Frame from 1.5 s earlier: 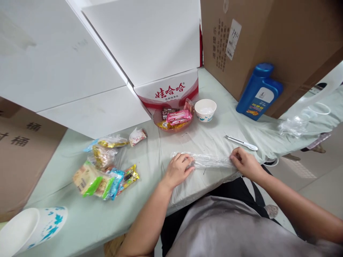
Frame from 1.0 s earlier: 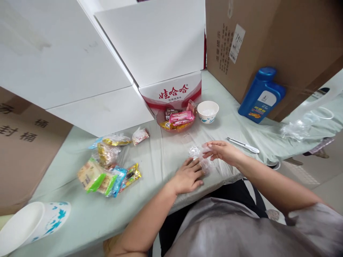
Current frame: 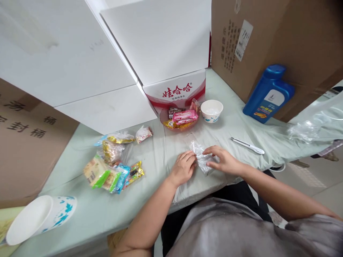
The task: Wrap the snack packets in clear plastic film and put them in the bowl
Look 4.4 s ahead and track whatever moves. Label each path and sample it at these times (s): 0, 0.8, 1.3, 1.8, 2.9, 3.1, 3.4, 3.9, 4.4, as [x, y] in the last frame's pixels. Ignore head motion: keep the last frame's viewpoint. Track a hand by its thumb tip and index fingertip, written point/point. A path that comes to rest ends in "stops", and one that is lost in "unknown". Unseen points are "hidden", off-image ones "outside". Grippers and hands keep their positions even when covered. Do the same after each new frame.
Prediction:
clear plastic film: [143, 133] [143, 133] [143, 133] [143, 133] [143, 133] [143, 133] [161, 140] [195, 152] [193, 155]
red and brown snack packets: [144, 135] [144, 135] [144, 135] [144, 135] [144, 135] [144, 135] [162, 142] [195, 154] [192, 156]
white utility knife: [248, 146] [248, 146] [248, 146] [248, 146] [248, 146] [248, 146] [248, 146] [249, 146] [216, 155]
left hand: [195, 164]/[199, 160] [189, 162]/[193, 158] [194, 164]/[197, 164] [183, 154]/[185, 154] [185, 155]/[187, 154] [184, 153]/[184, 150] [151, 132]/[149, 129] [197, 157]/[194, 146] [195, 162]/[191, 145]
right hand: [205, 164]/[201, 154] [193, 152]/[195, 152] [202, 143]/[201, 141] [201, 152]/[198, 155] [232, 143]/[232, 139] [233, 143]/[231, 141] [233, 143]/[231, 140] [232, 143]/[231, 141] [196, 160]/[191, 156]

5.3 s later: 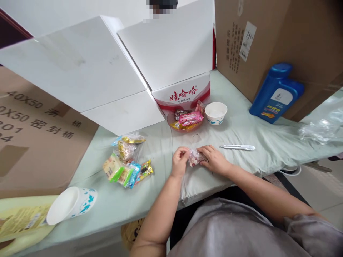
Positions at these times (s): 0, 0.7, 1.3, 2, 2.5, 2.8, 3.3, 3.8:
clear plastic film: [195, 156] [195, 146] [198, 149] [200, 166] [203, 166] [204, 168] [212, 170] [209, 169]
red and brown snack packets: [195, 158] [196, 147] [199, 150] [208, 162] stops
white utility knife: [238, 147] [238, 147] [238, 147] [238, 147] [238, 147] [253, 127] stops
left hand: [189, 151]/[187, 153] [177, 146]/[177, 148] [186, 151]/[184, 143] [194, 183]/[198, 181] [193, 186]/[199, 187] [200, 189]/[200, 189] [189, 179]/[187, 165] [204, 174]/[197, 156]
right hand: [201, 162]/[195, 151] [214, 138]/[216, 139] [211, 145]/[205, 136] [223, 174]/[222, 174] [228, 150]/[233, 150] [223, 163]/[217, 156] [243, 157]/[244, 148] [218, 171]/[215, 152]

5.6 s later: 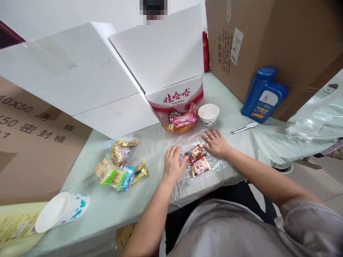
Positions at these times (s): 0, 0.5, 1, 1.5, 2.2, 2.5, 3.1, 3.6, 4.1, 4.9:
clear plastic film: [198, 166] [198, 163] [199, 165] [198, 164] [196, 162] [196, 161] [196, 156] [197, 162] [200, 164] [200, 164]
red and brown snack packets: [198, 161] [193, 162] [195, 161] [168, 134] [181, 109] stops
left hand: [186, 155]/[182, 146] [193, 171]/[194, 155] [190, 169]/[195, 155] [171, 138]/[162, 126] [179, 110]/[181, 95] [187, 129]/[190, 126] [189, 184]/[191, 169] [178, 189]/[180, 190] [180, 193]/[181, 195] [195, 165]/[199, 155]

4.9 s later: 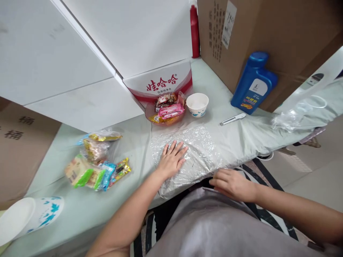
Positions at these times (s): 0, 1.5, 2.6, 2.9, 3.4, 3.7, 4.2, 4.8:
clear plastic film: [189, 157] [191, 158] [180, 154] [182, 151] [183, 150] [182, 151] [185, 149] [178, 152]
left hand: [183, 159]/[187, 148] [176, 188]/[179, 192] [161, 158]/[155, 150] [157, 150]/[155, 151] [161, 156]/[156, 149] [155, 151]/[153, 149] [156, 156]/[159, 152] [157, 153]/[156, 153]
right hand: [216, 188]/[210, 184] [220, 148]/[217, 150] [203, 138]/[202, 138] [203, 137]/[205, 138] [205, 137]/[207, 137] [206, 138]/[207, 138] [205, 131]/[207, 128] [190, 155]/[186, 147]

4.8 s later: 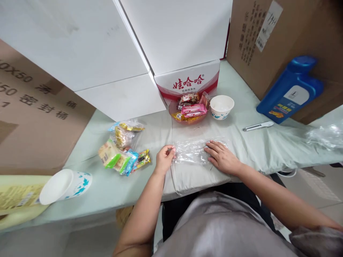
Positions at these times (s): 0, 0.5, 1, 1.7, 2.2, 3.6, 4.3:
clear plastic film: [196, 151] [192, 151] [196, 153] [201, 161] [198, 161] [206, 155] [199, 152]
left hand: [176, 149]/[174, 148] [168, 145]/[168, 145] [185, 170]/[186, 154] [174, 179]/[177, 179] [170, 161]/[169, 161] [207, 185]/[211, 178] [197, 167]/[201, 164]
right hand: [209, 156]/[204, 147] [208, 157]/[203, 146] [209, 167]/[207, 146] [235, 171]/[230, 170] [223, 151]/[225, 152] [199, 143]/[197, 139] [201, 164]/[195, 155]

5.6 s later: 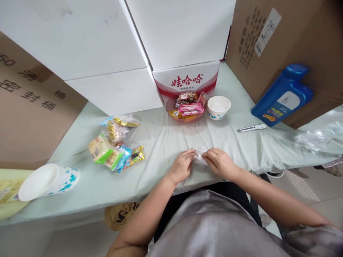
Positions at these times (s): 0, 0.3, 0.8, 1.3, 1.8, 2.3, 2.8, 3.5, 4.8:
white utility knife: [252, 128] [252, 128] [252, 128] [252, 128] [252, 128] [252, 128] [257, 128] [221, 149] [254, 150]
yellow snack packet in clear film: [125, 122] [125, 122] [125, 122] [125, 122] [125, 122] [152, 123] [181, 124] [196, 152] [207, 144]
left hand: [190, 161]/[199, 157] [189, 160]/[200, 153] [188, 159]/[194, 159] [186, 157]/[192, 158] [188, 158]/[193, 159] [142, 126]/[145, 120] [174, 133]/[179, 125] [197, 160]/[195, 142] [176, 142]/[177, 144]
right hand: [204, 158]/[201, 158] [200, 147]/[200, 147] [200, 163]/[194, 157] [211, 105]/[214, 110] [231, 130]/[234, 126] [239, 136]/[241, 128] [240, 137]/[241, 130] [206, 150]/[201, 147] [231, 137]/[230, 137]

